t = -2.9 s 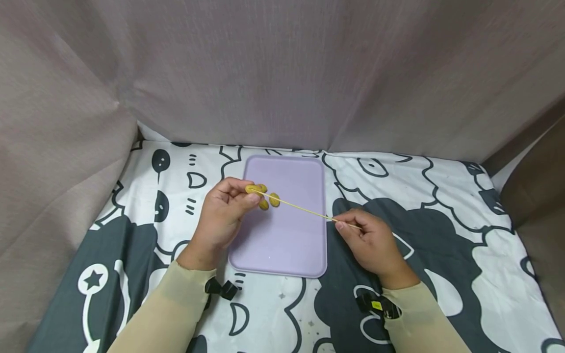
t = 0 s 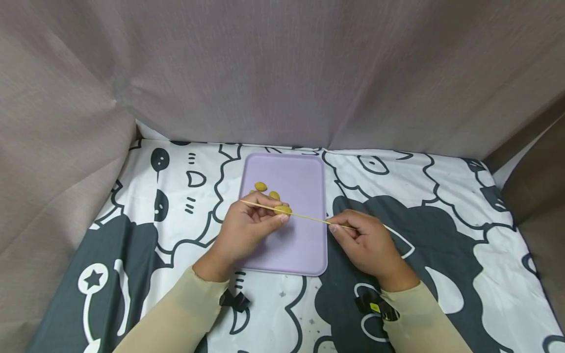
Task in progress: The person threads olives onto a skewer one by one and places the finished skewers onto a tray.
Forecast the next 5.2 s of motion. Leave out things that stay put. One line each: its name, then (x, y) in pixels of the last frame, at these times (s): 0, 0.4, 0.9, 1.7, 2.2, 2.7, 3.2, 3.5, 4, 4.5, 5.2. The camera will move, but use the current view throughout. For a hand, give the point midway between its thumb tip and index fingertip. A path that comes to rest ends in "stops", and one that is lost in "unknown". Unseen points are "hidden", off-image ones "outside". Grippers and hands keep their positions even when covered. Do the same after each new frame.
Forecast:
wooden skewer: (298, 216) (295, 217) (294, 219) (289, 222) (286, 223) (281, 224) (278, 227) (273, 228) (271, 230) (271, 225) (274, 195)
yellow-green olive: (282, 211) (286, 213) (289, 216) (294, 221) (298, 224) (301, 225) (303, 227) (305, 229) (306, 231) (306, 229) (302, 216)
left hand: (293, 213) (296, 215) (300, 219) (305, 224) (309, 226) (312, 228) (314, 231) (316, 233) (318, 234) (317, 231) (301, 211)
right hand: (338, 226) (335, 228) (333, 228) (330, 231) (327, 231) (324, 231) (328, 232) (326, 235) (325, 234) (325, 233) (322, 225)

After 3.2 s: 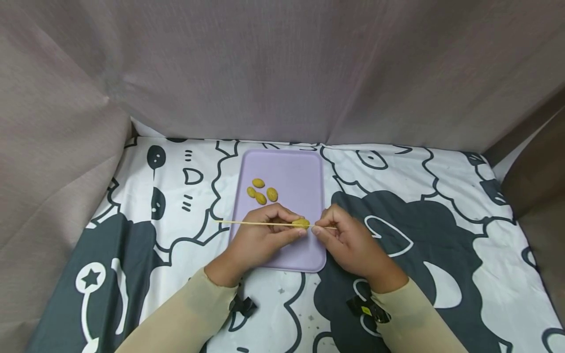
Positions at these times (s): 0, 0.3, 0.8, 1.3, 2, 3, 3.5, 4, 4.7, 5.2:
wooden skewer: (276, 225) (270, 225) (269, 228) (269, 222) (271, 192) (309, 164) (308, 166) (305, 169) (296, 178) (288, 184)
yellow-green olive: (301, 225) (303, 227) (304, 228) (304, 226) (300, 213) (330, 194) (330, 196) (328, 198) (324, 202) (320, 206)
yellow-green olive: (272, 195) (272, 195) (272, 195) (272, 195) (272, 195) (273, 195) (285, 192) (286, 191) (261, 172) (240, 163)
left hand: (312, 227) (314, 230) (316, 230) (315, 228) (299, 208) (286, 198) (298, 193) (298, 192) (268, 170) (247, 160)
right hand: (326, 229) (324, 232) (324, 231) (323, 230) (320, 222) (345, 205) (346, 206) (345, 207) (341, 210) (339, 213)

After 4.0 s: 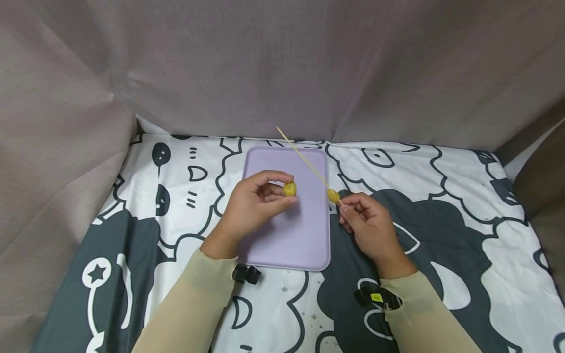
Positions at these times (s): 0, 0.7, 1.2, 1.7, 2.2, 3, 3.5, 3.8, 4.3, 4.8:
wooden skewer: (310, 167) (301, 176) (292, 183) (290, 186) (288, 186) (288, 186) (289, 185) stops
yellow-green olive: (333, 196) (328, 200) (324, 204) (323, 206) stops
yellow-green olive: (290, 189) (265, 170) (243, 161) (238, 158) (238, 159) (244, 161) (247, 162) (251, 163) (258, 167) (267, 170)
left hand: (302, 190) (271, 168) (250, 157) (243, 155) (245, 155) (253, 160) (256, 161) (259, 164) (266, 168) (273, 175)

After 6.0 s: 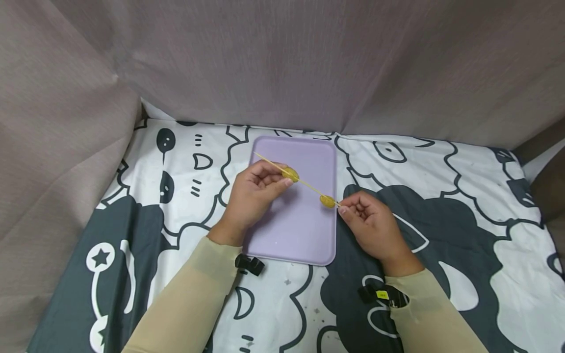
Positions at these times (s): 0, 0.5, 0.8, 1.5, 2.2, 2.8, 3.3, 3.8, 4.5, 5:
yellow-green olive: (290, 175) (297, 180) (300, 183) (304, 188) (309, 192) (310, 193) (310, 194) (312, 190) stops
left hand: (297, 178) (303, 182) (306, 184) (312, 189) (316, 193) (317, 195) (319, 195) (308, 186) (282, 178) (281, 187)

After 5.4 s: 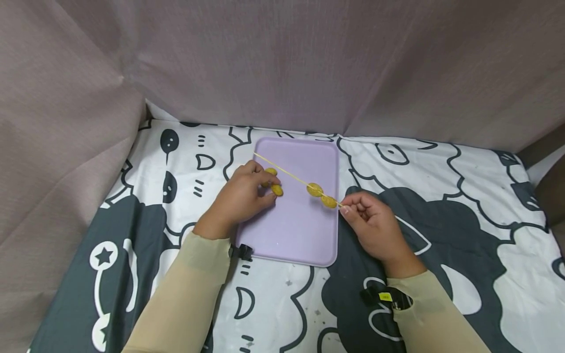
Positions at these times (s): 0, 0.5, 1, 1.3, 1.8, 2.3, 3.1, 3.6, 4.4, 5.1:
yellow-green olive: (276, 190) (280, 180) (269, 168) (263, 163) (248, 152) (243, 149) (250, 150) (256, 153) (262, 157) (268, 160)
left hand: (286, 191) (289, 183) (281, 170) (274, 164) (259, 150) (253, 146) (256, 149) (264, 154) (270, 157) (275, 163)

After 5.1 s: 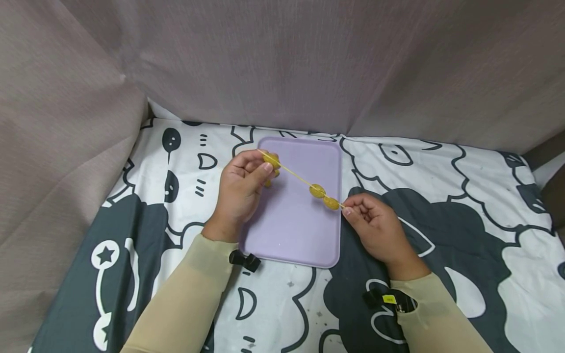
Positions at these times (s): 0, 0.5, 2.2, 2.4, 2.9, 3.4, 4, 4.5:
yellow-green olive: (271, 160) (276, 164) (290, 172) (292, 173) (295, 177) (299, 181) (302, 184) (302, 185)
left hand: (278, 163) (281, 165) (297, 175) (298, 176) (302, 179) (305, 183) (308, 186) (309, 187)

